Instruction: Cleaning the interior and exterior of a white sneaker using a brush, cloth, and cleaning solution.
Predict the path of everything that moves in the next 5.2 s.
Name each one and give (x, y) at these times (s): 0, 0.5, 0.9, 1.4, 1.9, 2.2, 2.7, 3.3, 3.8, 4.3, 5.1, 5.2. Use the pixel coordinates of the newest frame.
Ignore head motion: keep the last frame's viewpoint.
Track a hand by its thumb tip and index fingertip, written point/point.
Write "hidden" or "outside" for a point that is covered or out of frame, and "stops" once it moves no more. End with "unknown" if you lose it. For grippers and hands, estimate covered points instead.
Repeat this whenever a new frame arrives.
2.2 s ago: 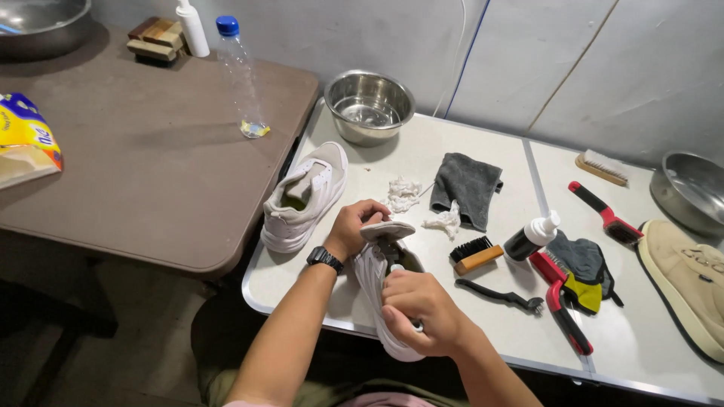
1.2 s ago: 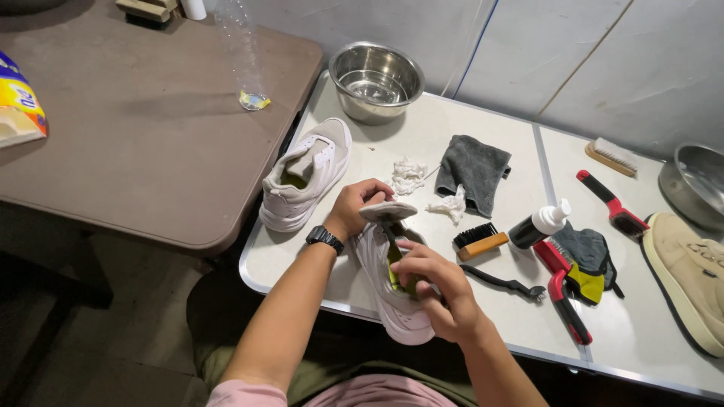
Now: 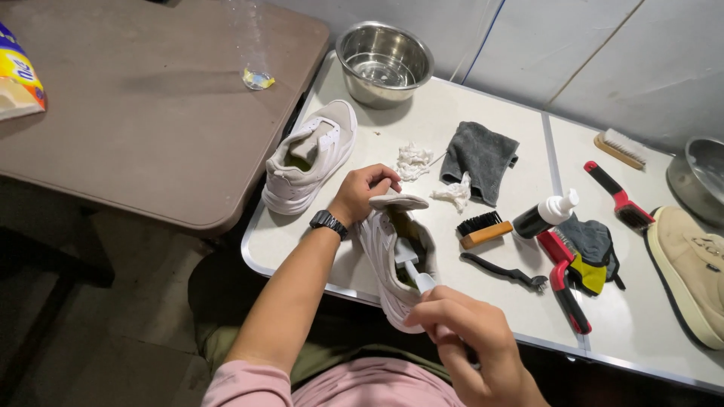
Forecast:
light grey long-handled brush: (427, 286) (424, 292) (417, 276) (426, 290) (430, 283) (419, 238) (428, 231) (419, 255) (430, 264) (426, 262) (416, 235) (423, 248)
right hand: (443, 323)/(410, 322) (432, 329)/(397, 320) (424, 315)/(389, 307) (436, 325)/(398, 330) (437, 308)/(411, 322) (430, 276)/(402, 278) (439, 268)/(423, 278) (427, 292)/(420, 313) (446, 291)/(437, 313) (440, 288)/(421, 287) (428, 268)/(401, 249) (433, 279)/(405, 273)

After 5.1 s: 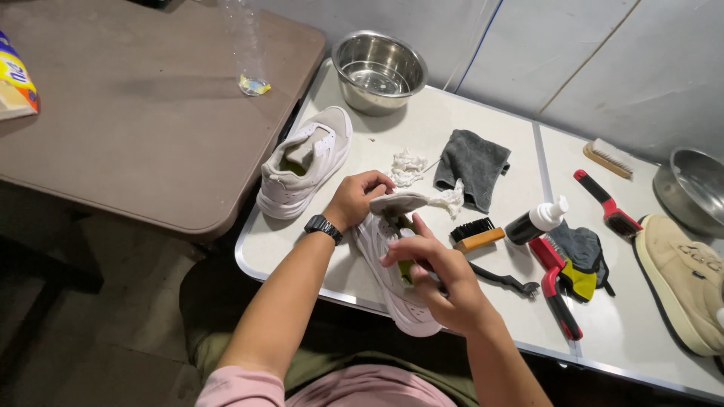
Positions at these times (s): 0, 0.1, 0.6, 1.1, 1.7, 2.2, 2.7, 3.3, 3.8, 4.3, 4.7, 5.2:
white sneaker: (394, 262) (391, 260) (394, 259) (394, 259) (402, 260) (395, 244) (394, 253) (401, 246) (400, 248) (401, 251) (403, 249) (405, 245)
light grey long-handled brush: (408, 237) (414, 250) (418, 277) (424, 274) (438, 274) (465, 248) (493, 233) (423, 250) (441, 244) (446, 241) stops
left hand: (383, 188)/(393, 189) (383, 188)/(393, 189) (384, 187)/(394, 189) (384, 186)/(393, 187) (385, 186)/(394, 186) (361, 245)/(352, 219) (369, 314)/(351, 247) (375, 299)/(357, 242) (387, 306)/(357, 242) (383, 309)/(357, 242) stops
right hand: (420, 271)/(393, 251) (425, 281)/(396, 275) (425, 319)/(392, 338) (433, 313)/(409, 337) (455, 309)/(437, 329) (484, 268)/(476, 266) (518, 239)/(502, 233) (391, 308)/(376, 307) (449, 287)/(440, 315) (441, 273)/(434, 296) (442, 262)/(447, 288) (410, 267)/(415, 286)

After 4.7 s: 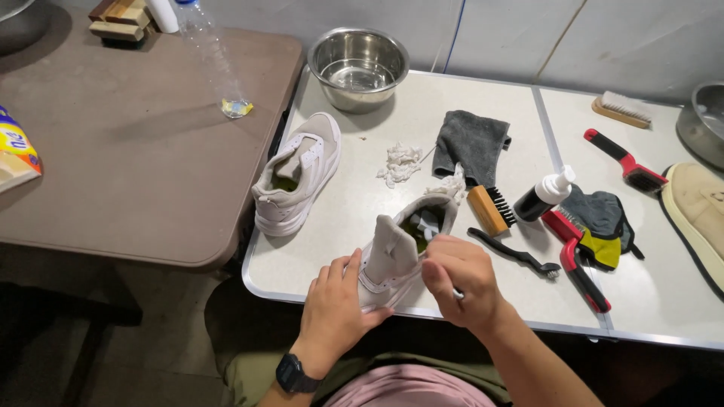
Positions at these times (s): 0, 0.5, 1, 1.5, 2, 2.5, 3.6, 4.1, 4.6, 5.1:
light grey long-handled brush: (433, 241) (433, 240) (421, 253) (423, 243) (424, 240) (420, 248) (426, 242) (428, 247) (434, 247) (484, 277)
left hand: (392, 312)/(357, 250) (388, 309)/(360, 251) (396, 305)/(362, 251) (396, 311)/(361, 251) (396, 306)/(363, 250) (396, 308)/(364, 250) (394, 306)/(366, 250) (391, 305)/(367, 250) (400, 308)/(367, 248) (350, 287)/(361, 235)
right hand: (424, 270)/(437, 293) (395, 277)/(406, 294) (395, 279)/(412, 304) (399, 274)/(420, 295) (369, 274)/(393, 292) (379, 274)/(401, 298) (372, 283)/(402, 297) (379, 298)/(410, 306) (392, 279)/(416, 296) (513, 334)/(488, 331)

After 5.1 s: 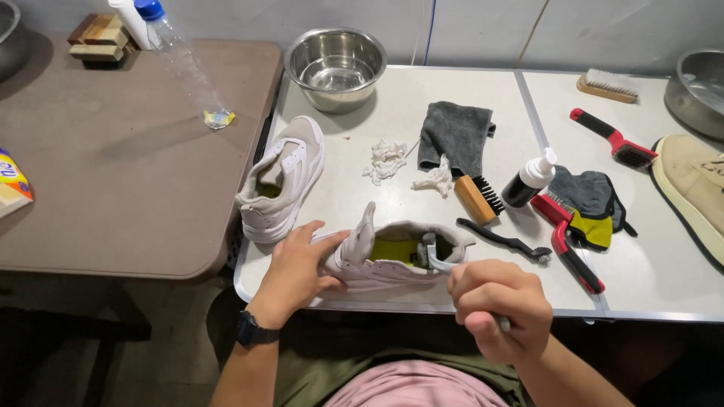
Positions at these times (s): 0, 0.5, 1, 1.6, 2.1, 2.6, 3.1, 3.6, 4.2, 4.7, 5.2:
white sneaker: (387, 258) (389, 273) (388, 276) (390, 279) (385, 276) (382, 274) (381, 278) (384, 279) (382, 284) stops
light grey long-handled brush: (450, 268) (443, 270) (394, 293) (393, 290) (380, 266) (377, 259) (372, 271) (382, 289) (381, 282) (379, 273) (389, 299)
left hand: (340, 287)/(348, 234) (329, 270)/(359, 231) (369, 204)/(371, 202) (374, 210)/(374, 213) (359, 190)/(376, 204) (352, 189)/(374, 207) stops
right hand: (476, 323)/(460, 321) (521, 291)/(490, 307) (440, 375)/(436, 374) (422, 348)/(422, 360) (399, 314)/(399, 333) (399, 310)/(396, 328) (393, 325)/(388, 343) (409, 332)/(418, 346) (417, 326)/(429, 334) (417, 320)/(427, 331) (423, 344)/(435, 357)

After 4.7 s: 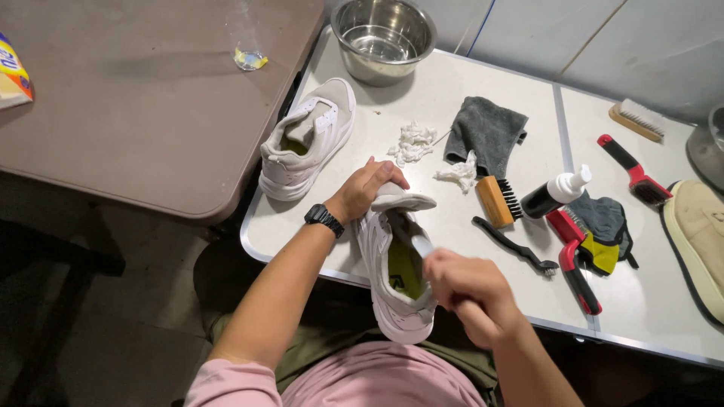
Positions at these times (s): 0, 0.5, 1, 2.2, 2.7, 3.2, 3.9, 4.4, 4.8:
light grey long-handled brush: (424, 249) (434, 276) (430, 260) (423, 248) (420, 244) (422, 242) (433, 279) (434, 277) (440, 287)
right hand: (456, 303)/(466, 314) (464, 326)/(476, 341) (455, 314)/(455, 328) (447, 308)/(453, 319) (452, 305)/(448, 315) (438, 291)/(434, 308) (456, 328)/(458, 348) (453, 321)/(458, 344) (461, 339)/(471, 360)

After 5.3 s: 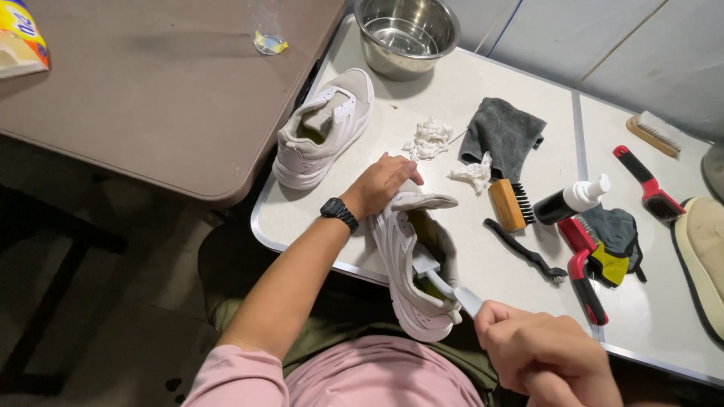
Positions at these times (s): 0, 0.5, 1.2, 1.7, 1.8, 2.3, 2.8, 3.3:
light grey long-handled brush: (468, 301) (465, 301) (439, 248) (441, 256) (447, 272) (462, 277) (452, 271) (461, 301)
right hand: (505, 354)/(516, 375) (493, 353)/(502, 375) (467, 313)/(462, 324) (476, 313)/(473, 329) (480, 336)/(477, 362) (487, 335)/(486, 358) (472, 319)/(458, 339) (491, 338)/(482, 366)

